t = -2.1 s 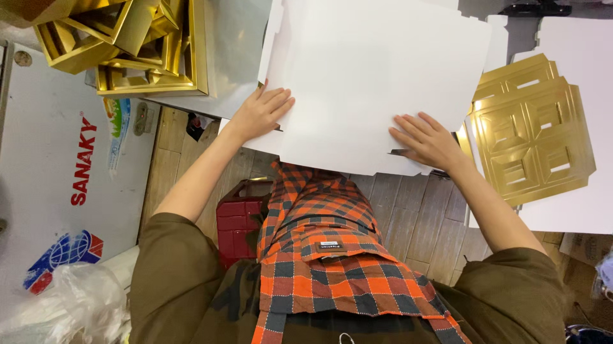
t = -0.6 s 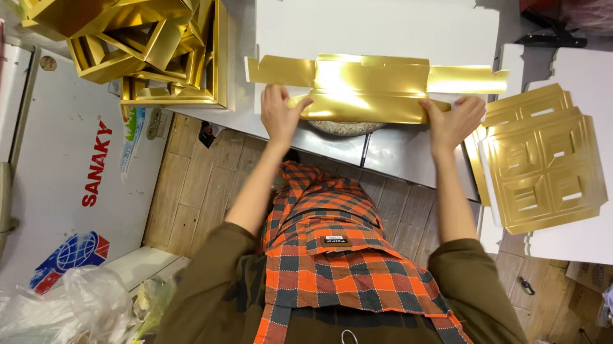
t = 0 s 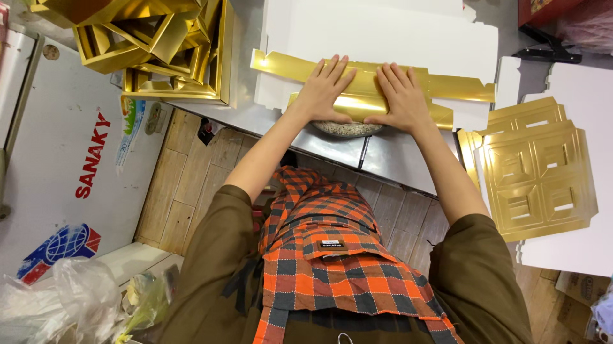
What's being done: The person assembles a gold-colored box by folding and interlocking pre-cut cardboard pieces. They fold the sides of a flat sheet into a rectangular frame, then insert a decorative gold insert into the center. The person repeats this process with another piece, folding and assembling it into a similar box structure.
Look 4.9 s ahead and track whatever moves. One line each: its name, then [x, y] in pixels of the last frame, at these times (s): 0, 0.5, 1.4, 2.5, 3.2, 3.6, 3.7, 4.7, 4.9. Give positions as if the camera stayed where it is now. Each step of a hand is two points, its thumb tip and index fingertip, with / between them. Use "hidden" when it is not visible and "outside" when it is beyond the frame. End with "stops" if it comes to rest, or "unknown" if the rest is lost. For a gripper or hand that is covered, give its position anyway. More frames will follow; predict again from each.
gold and white cardboard box blank: [375, 55] [379, 58] [361, 59] [353, 60] [353, 62] [351, 59] [351, 57] [357, 56] [379, 65]
left hand: [351, 120]/[354, 67] [339, 112]/[339, 100] [332, 112]/[330, 112] [335, 149]/[329, 132] [332, 144]/[329, 130] [340, 132]/[331, 120] [340, 125]/[332, 111] [326, 72]/[324, 61] [342, 82]/[342, 72]
right hand: [364, 123]/[380, 69] [366, 119]/[376, 107] [371, 118]/[383, 114] [370, 147]/[372, 114] [368, 140]/[370, 123] [374, 135]/[372, 118] [374, 130]/[375, 110] [344, 113]/[363, 70] [339, 107]/[361, 75]

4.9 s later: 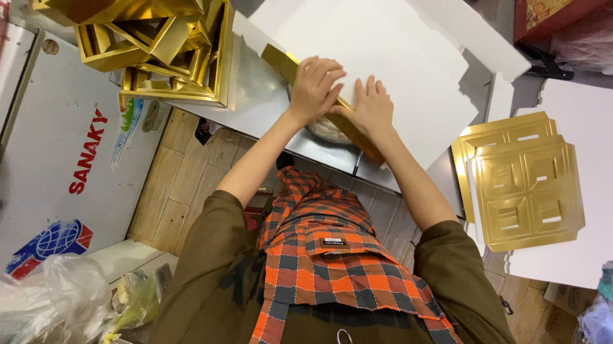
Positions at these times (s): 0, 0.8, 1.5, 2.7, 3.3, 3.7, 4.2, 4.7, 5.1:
gold and white cardboard box blank: [378, 69] [360, 80] [367, 55] [366, 58] [364, 70] [361, 65] [366, 69] [360, 67] [360, 69]
left hand: [342, 84]/[342, 74] [274, 136]/[309, 101] [309, 95]/[298, 91] [335, 128]/[338, 90] [342, 127]/[352, 103] [339, 125]/[351, 113] [334, 144]/[345, 95] [337, 150]/[362, 113] [343, 144]/[360, 106]
right hand: [338, 109]/[360, 78] [371, 164]/[360, 118] [392, 127]/[405, 117] [368, 128]/[376, 89] [363, 125]/[369, 118] [369, 124]/[370, 116] [370, 132]/[372, 115] [370, 137]/[372, 117] [377, 133]/[371, 118]

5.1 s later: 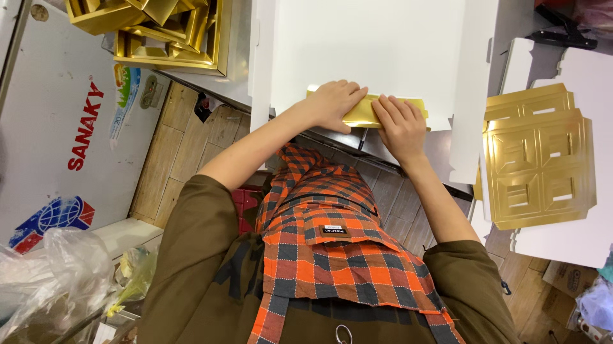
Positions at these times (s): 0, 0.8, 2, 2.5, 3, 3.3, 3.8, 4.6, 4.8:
left hand: [347, 128]/[366, 87] [339, 112]/[339, 99] [338, 127]/[334, 117] [336, 126]/[335, 125] [333, 129]/[335, 125] [334, 122]/[334, 115] [344, 99]/[337, 91] [351, 84]/[347, 55] [347, 80]/[343, 55]
right hand: [383, 117]/[377, 100] [377, 108]/[373, 104] [374, 130]/[379, 108] [381, 122]/[384, 106] [382, 125]/[382, 117] [385, 118]/[382, 111] [383, 108]/[394, 92] [359, 99]/[373, 53] [358, 92]/[373, 51]

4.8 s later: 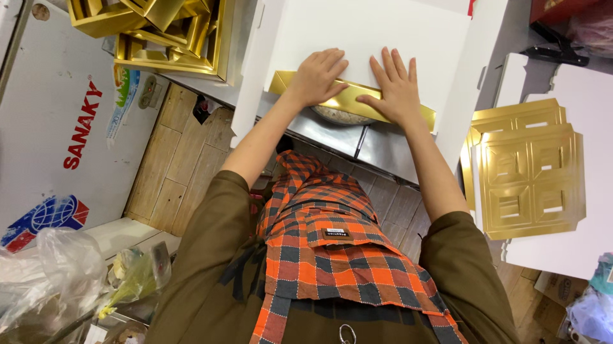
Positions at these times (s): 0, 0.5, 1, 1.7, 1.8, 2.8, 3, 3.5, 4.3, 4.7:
gold and white cardboard box blank: [367, 52] [360, 56] [348, 57] [331, 65] [331, 60] [358, 69] [356, 70] [354, 64] [366, 62] [362, 58]
left hand: [348, 86]/[344, 61] [332, 143]/[332, 115] [319, 136]/[330, 131] [233, 63]/[227, 51] [253, 72]/[241, 54] [292, 112]/[299, 103] [266, 134]/[295, 109] [275, 94]/[277, 84] [334, 91]/[357, 68] [331, 104]/[359, 85]
right hand: [358, 98]/[374, 58] [481, 100]/[481, 86] [433, 103]/[421, 101] [407, 94]/[432, 60] [406, 88]/[424, 54] [412, 123]/[411, 119] [429, 153]/[415, 141] [443, 134]/[434, 132] [369, 99]/[373, 97] [365, 102]/[376, 102]

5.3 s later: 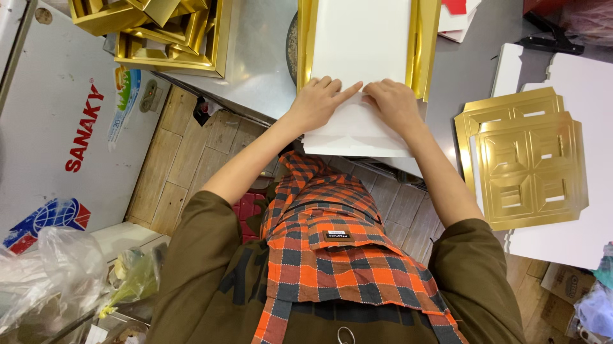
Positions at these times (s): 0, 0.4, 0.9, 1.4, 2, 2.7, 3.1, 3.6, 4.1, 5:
gold and white cardboard box blank: [362, 52] [365, 52] [358, 53] [366, 54] [368, 57] [364, 43] [333, 43] [313, 36] [317, 30] [325, 70]
left hand: [334, 100]/[358, 84] [293, 121]/[295, 108] [311, 136]/[309, 128] [301, 115]/[305, 105] [285, 108]/[294, 96] [336, 123]/[336, 84] [359, 128]/[376, 96] [392, 63]/[393, 42] [396, 56]/[401, 52] outside
right hand: [363, 98]/[368, 92] [363, 95]/[369, 92] [367, 93]/[373, 91] [428, 93]/[435, 77] [393, 154]/[418, 140] [425, 101]/[464, 84] [403, 77]/[434, 60] [389, 78]/[429, 49] [383, 74]/[433, 41] [420, 103]/[439, 81]

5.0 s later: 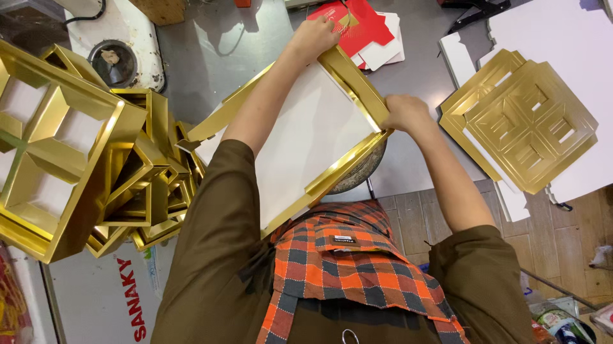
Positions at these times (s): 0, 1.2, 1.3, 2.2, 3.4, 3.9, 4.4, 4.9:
gold and white cardboard box blank: [292, 139] [322, 132] [333, 134] [339, 136] [338, 137] [341, 128] stops
right hand: [384, 122]/[387, 97] [361, 50]/[356, 36] [365, 47]/[360, 31] [377, 52]/[374, 40] [284, 70]/[286, 56] [272, 65]/[281, 60] [274, 65]/[281, 60] [356, 64]/[364, 14]

